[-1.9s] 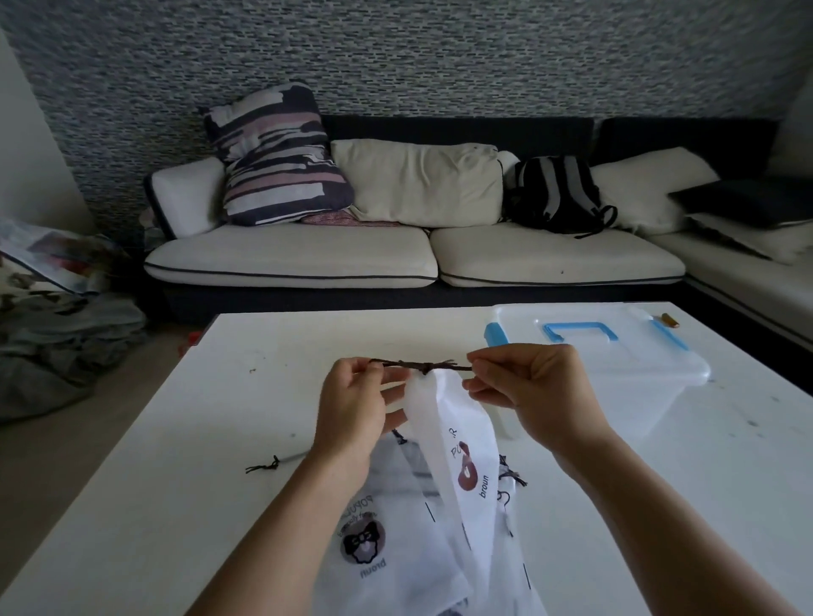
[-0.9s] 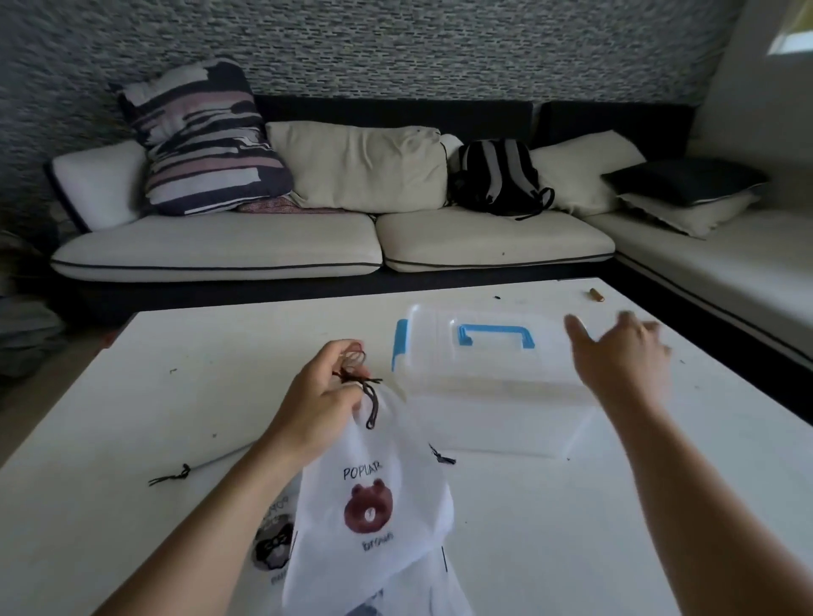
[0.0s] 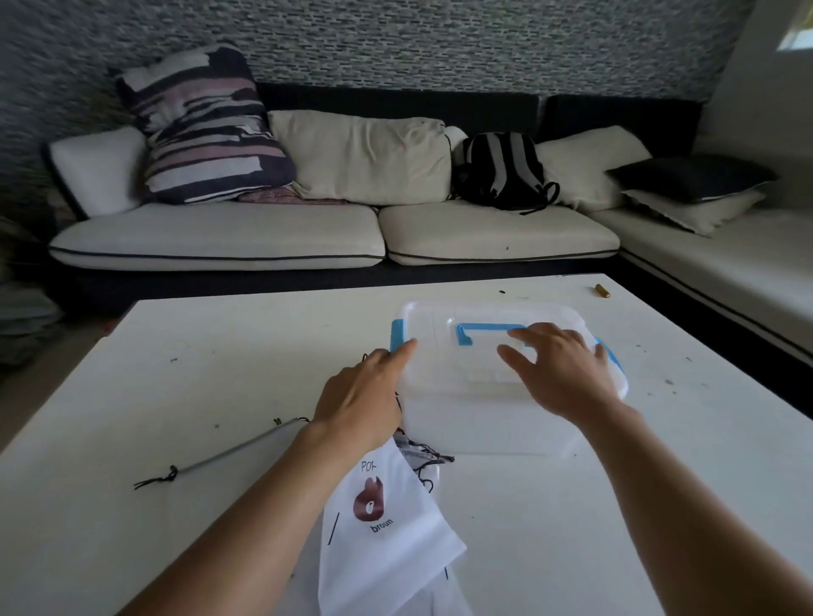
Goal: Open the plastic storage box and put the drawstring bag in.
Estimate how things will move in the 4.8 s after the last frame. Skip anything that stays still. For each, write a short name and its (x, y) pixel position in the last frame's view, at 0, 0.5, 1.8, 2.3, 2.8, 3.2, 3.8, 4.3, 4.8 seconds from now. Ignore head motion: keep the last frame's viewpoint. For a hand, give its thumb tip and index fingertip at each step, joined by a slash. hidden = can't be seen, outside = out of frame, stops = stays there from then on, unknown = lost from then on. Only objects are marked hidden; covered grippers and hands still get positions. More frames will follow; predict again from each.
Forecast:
white drawstring bag with bear print: (379, 518) (409, 511) (413, 458) (477, 349) (452, 326) (485, 312) (469, 352) (437, 339) (437, 339)
translucent storage box with blue latches: (495, 409) (489, 412) (494, 398) (494, 398) (494, 398) (494, 398) (468, 392) (464, 397) (437, 366)
translucent box lid with blue handle: (502, 345) (499, 348) (673, 284) (694, 447) (623, 472) stops
stack of white drawstring bags: (432, 594) (432, 594) (432, 594) (432, 594) (432, 594) (432, 594) (432, 594) (432, 594) outside
left hand: (378, 386)/(413, 328) (369, 394)/(383, 355) (364, 392)/(371, 350) (389, 333)/(397, 311) (379, 331)/(381, 330) (439, 368)/(406, 319) (397, 390)/(405, 389) (391, 388)/(405, 384) (373, 568)/(340, 480)
right hand: (503, 345)/(511, 328) (500, 349)/(512, 339) (738, 288)/(736, 274) (698, 439)/(700, 448) (583, 291)/(585, 328) (530, 338)/(529, 350) (543, 358)/(548, 365) (501, 347)/(517, 331) (427, 368)/(428, 348)

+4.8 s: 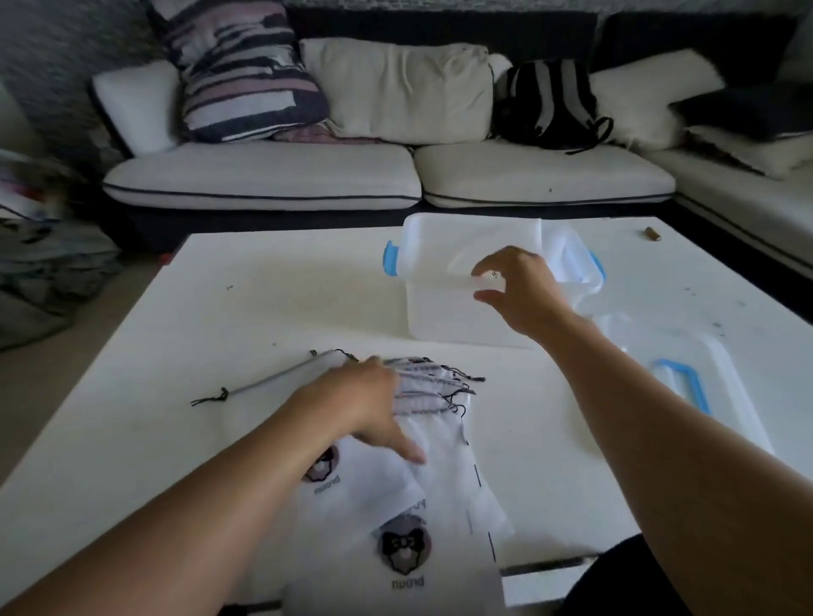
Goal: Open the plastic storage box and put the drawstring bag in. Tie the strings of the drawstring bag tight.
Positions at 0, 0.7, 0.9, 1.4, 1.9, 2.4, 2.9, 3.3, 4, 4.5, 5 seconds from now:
white drawstring bag with bear print: (320, 464) (284, 387) (291, 338) (299, 273) (383, 355) (370, 325) (356, 305) (357, 335) (360, 324) (385, 320) (392, 411)
stack of white drawstring bags: (413, 502) (389, 440) (387, 432) (369, 447) stops
left hand: (424, 461)/(390, 392) (312, 394)/(320, 384) (280, 331)/(273, 341) (239, 227)/(287, 220) (417, 261)/(404, 239) (340, 217)/(316, 197) (230, 203)/(274, 224) (218, 224)/(265, 232) (204, 244)/(256, 247) (159, 271)/(140, 255) (294, 249)/(306, 240)
right hand: (473, 296)/(474, 277) (406, 365)/(422, 344) (410, 356)/(413, 335) (377, 245)/(346, 295) (385, 288)/(381, 197) (437, 265)/(455, 293) (449, 236)/(441, 269) (469, 221)/(470, 261) (487, 220)/(490, 251) (570, 211)/(579, 218) (429, 219)/(427, 255)

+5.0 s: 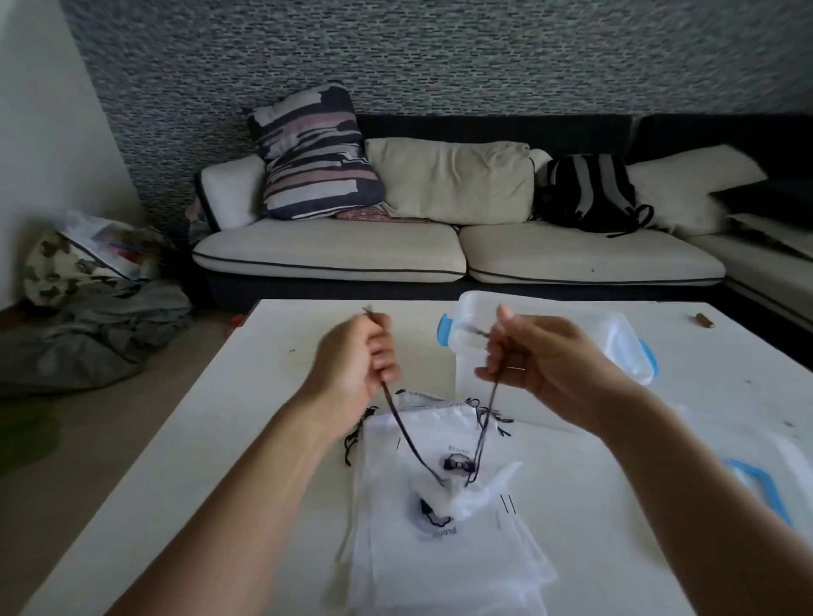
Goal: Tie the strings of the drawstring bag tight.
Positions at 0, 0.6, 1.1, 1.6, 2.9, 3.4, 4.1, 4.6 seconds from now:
white drawstring bag with bear print: (464, 492) (470, 471) (474, 486) (463, 453) (482, 392) (470, 466) (464, 440) (443, 468)
left hand: (375, 331)/(389, 325) (455, 347)/(481, 365) (460, 345)/(474, 378) (422, 324)/(448, 329) (301, 295)/(316, 312) (424, 413)/(415, 383) (444, 343)/(451, 371) (439, 346)/(456, 366)
right hand: (497, 314)/(493, 344) (458, 333)/(442, 314) (458, 342)/(465, 366) (455, 398)/(445, 393) (555, 301)/(552, 310) (462, 432)/(469, 432) (472, 379)/(479, 398) (457, 353)/(456, 351)

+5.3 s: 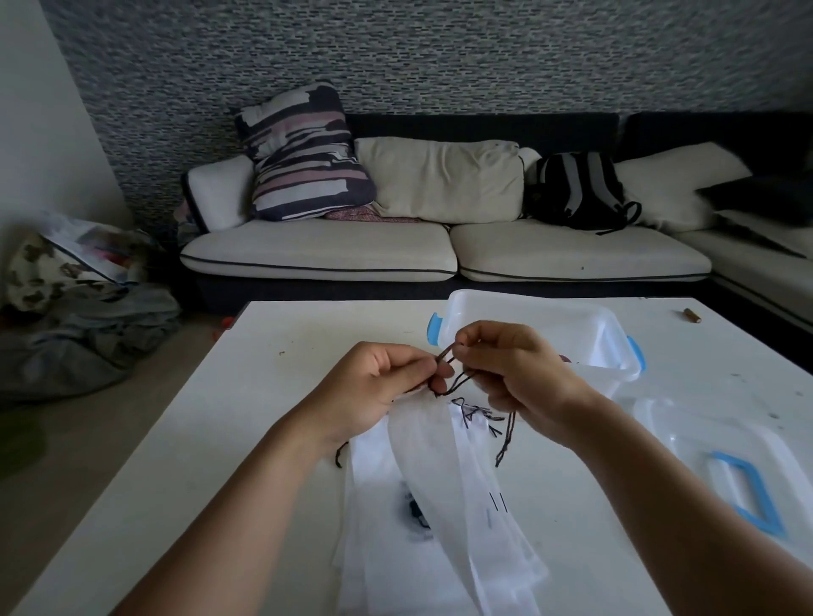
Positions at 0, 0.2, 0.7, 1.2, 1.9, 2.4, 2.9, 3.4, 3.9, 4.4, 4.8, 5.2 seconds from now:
white drawstring bag with bear print: (438, 476) (429, 472) (404, 477) (422, 470) (461, 478) (466, 478) (479, 471) (493, 443) (483, 442) (497, 438) (473, 456) (492, 454)
left hand: (429, 363)/(450, 375) (432, 358)/(451, 368) (431, 361)/(447, 373) (432, 365)/(439, 359) (440, 372)/(452, 376) (443, 367)/(454, 368) (428, 358)/(436, 363) (425, 348)/(439, 350) (438, 349)/(452, 358) (433, 345)/(438, 343) (439, 344)/(443, 341) (442, 356)/(446, 353)
right hand: (455, 355)/(460, 358) (457, 350)/(460, 351) (450, 350)/(449, 356) (454, 356)/(455, 354) (445, 349)/(444, 361) (459, 341)/(463, 352) (466, 344)/(464, 349) (447, 361)/(447, 377) (441, 358)/(448, 376) (449, 356)/(461, 375) (438, 370)/(438, 369) (447, 364)/(458, 383)

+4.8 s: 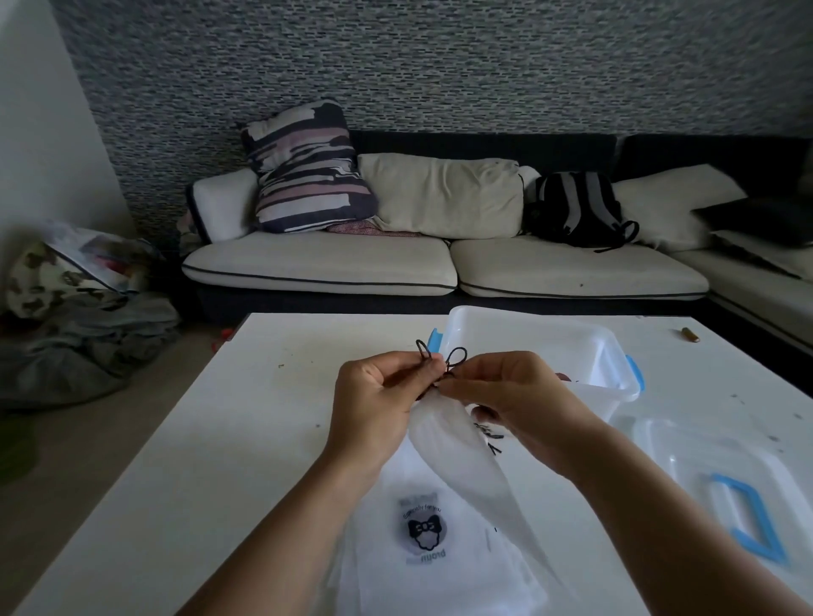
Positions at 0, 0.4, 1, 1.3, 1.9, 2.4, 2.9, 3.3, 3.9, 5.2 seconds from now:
white drawstring bag with bear print: (473, 476) (492, 475) (454, 476) (465, 484) (477, 475) (459, 455) (461, 506) (463, 486) (456, 467) (452, 488)
left hand: (440, 363)/(444, 360) (443, 375)/(447, 372) (434, 365)/(443, 366) (437, 362)/(446, 358) (439, 368)/(443, 357) (433, 374)/(444, 363) (432, 379)/(451, 370) (428, 366)/(438, 355) (430, 378)/(441, 367) (428, 378)/(434, 380)
right hand: (439, 388)/(438, 387) (448, 383)/(458, 402) (450, 366)/(451, 390) (439, 393)/(438, 398) (443, 379)/(452, 397) (439, 381)/(431, 380) (443, 391)/(436, 406) (455, 377)/(437, 383) (465, 406)/(454, 400) (444, 406)/(445, 387)

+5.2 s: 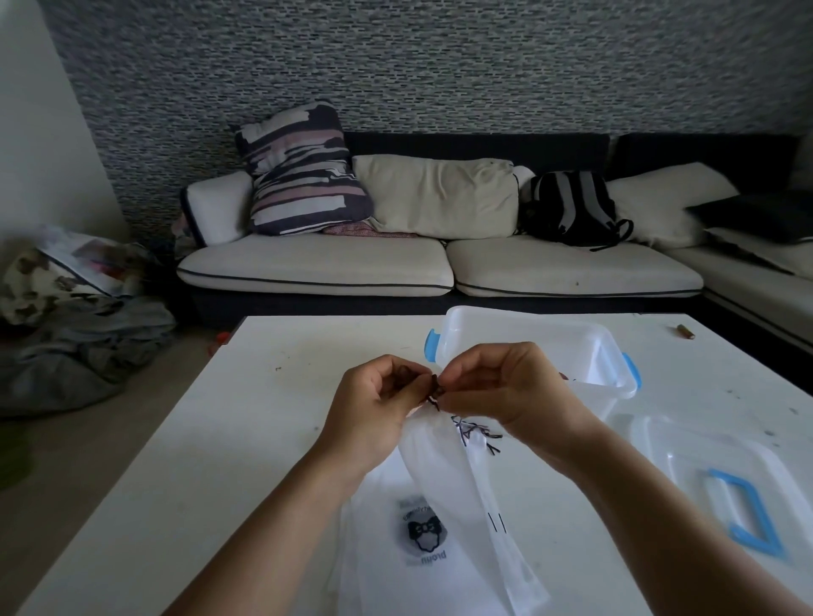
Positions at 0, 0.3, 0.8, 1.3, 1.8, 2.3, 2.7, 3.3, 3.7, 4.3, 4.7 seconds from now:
white drawstring bag with bear print: (451, 489) (459, 479) (428, 487) (456, 473) (446, 485) (450, 477) (448, 483) (463, 478) (447, 484) stops
left hand: (425, 379)/(432, 381) (422, 375)/(428, 375) (426, 372)/(431, 367) (430, 374)/(432, 363) (425, 369)/(428, 363) (428, 374)/(432, 365) (431, 379)/(438, 371) (427, 373)/(433, 366) (428, 375)/(433, 364) (436, 383)/(442, 375) (430, 386)/(440, 376)
right hand: (442, 406)/(442, 388) (441, 388)/(436, 384) (441, 387)/(446, 369) (439, 388)/(447, 390) (467, 348)/(448, 352) (447, 388)/(437, 380) (449, 383)/(450, 391) (429, 392)/(446, 383) (430, 388)/(447, 396) (446, 400)/(453, 384) (443, 390)/(428, 391)

